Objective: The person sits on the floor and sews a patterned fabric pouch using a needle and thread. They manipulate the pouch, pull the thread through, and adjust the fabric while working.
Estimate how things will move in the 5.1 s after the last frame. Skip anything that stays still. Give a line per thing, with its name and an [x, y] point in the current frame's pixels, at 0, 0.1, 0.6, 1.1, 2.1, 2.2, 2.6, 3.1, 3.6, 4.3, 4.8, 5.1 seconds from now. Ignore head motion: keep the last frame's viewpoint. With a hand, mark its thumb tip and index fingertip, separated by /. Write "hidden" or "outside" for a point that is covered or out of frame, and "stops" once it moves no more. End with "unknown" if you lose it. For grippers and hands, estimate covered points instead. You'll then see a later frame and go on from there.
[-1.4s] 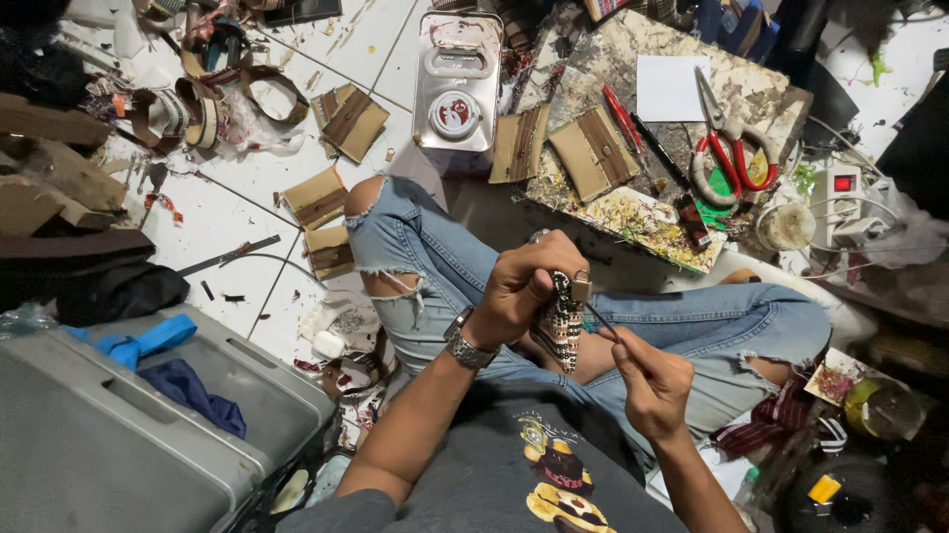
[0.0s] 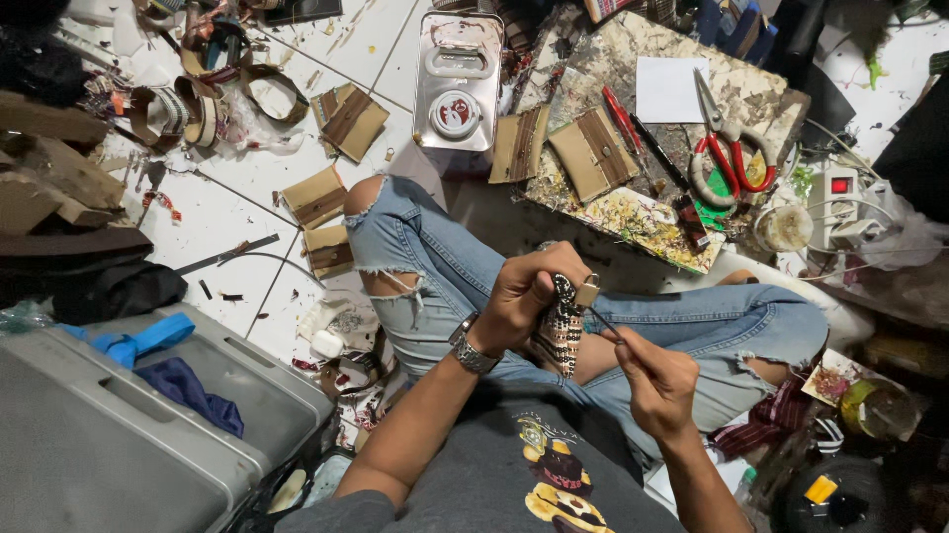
brown patterned fabric pouch: [560, 326] [561, 326] [562, 324] [563, 322] [569, 328] [565, 320] [557, 319] [553, 321] [558, 312] [555, 314] [578, 264] [558, 234]
long thin metal needle tool: [603, 323] [604, 322] [607, 319] [605, 319] [590, 338] [595, 331] [601, 320] [595, 328] [596, 318] [592, 323] [623, 291] [627, 266]
left hand: [547, 281]/[581, 295] [547, 281]/[583, 293] [548, 276]/[583, 291] [547, 274]/[583, 289] [559, 283]/[594, 302] [555, 274]/[590, 289] [547, 264]/[585, 287] [542, 271]/[578, 297] [543, 262]/[583, 269] [541, 268]/[564, 294] [563, 243]/[583, 224] [530, 216]/[549, 199]
right hand: [620, 350]/[614, 332] [622, 348]/[613, 332] [627, 344]/[620, 328] [624, 346]/[617, 329] [598, 365]/[583, 370] [601, 357]/[582, 349] [619, 350]/[613, 330] [607, 355]/[599, 338] [606, 345]/[592, 329] [600, 347]/[588, 331] [642, 316]/[630, 298] [655, 315]/[650, 297]

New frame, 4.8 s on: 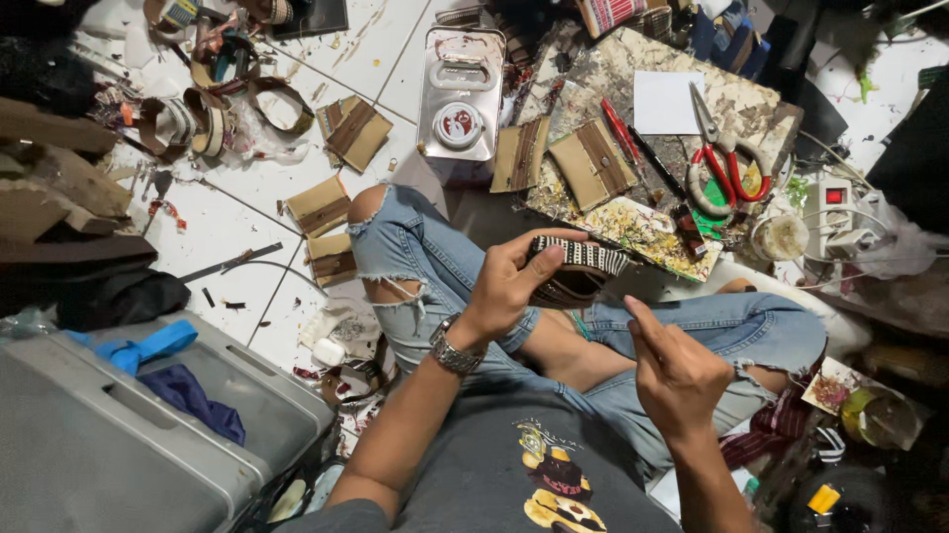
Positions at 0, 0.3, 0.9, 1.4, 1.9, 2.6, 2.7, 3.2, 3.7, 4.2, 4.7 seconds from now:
brown patterned fabric pouch: [575, 269] [553, 242] [559, 231] [546, 239] [580, 277] [573, 297] [569, 290] [560, 261] outside outside outside
long thin metal needle tool: [620, 296] [624, 273] [581, 262] [524, 253] [624, 227] [605, 260] [645, 221] [630, 229] [627, 142] [622, 33] [544, 283]
left hand: [560, 249]/[579, 231] [528, 224]/[546, 207] [533, 230]/[533, 196] [536, 243]/[546, 230] [554, 295]/[573, 270] [590, 298]/[598, 273] [584, 288]/[593, 258] [510, 238]/[525, 211] [439, 224]/[444, 209] [401, 221]/[409, 190] [411, 229]/[424, 215]
right hand: [638, 321]/[626, 303] [651, 320]/[647, 303] [556, 288]/[575, 258] [562, 272]/[554, 261] [618, 254]/[617, 254] [600, 282]/[606, 265] [607, 278]/[615, 257] [583, 279]/[580, 277] outside [577, 90]/[571, 92] [537, 308]/[534, 312]

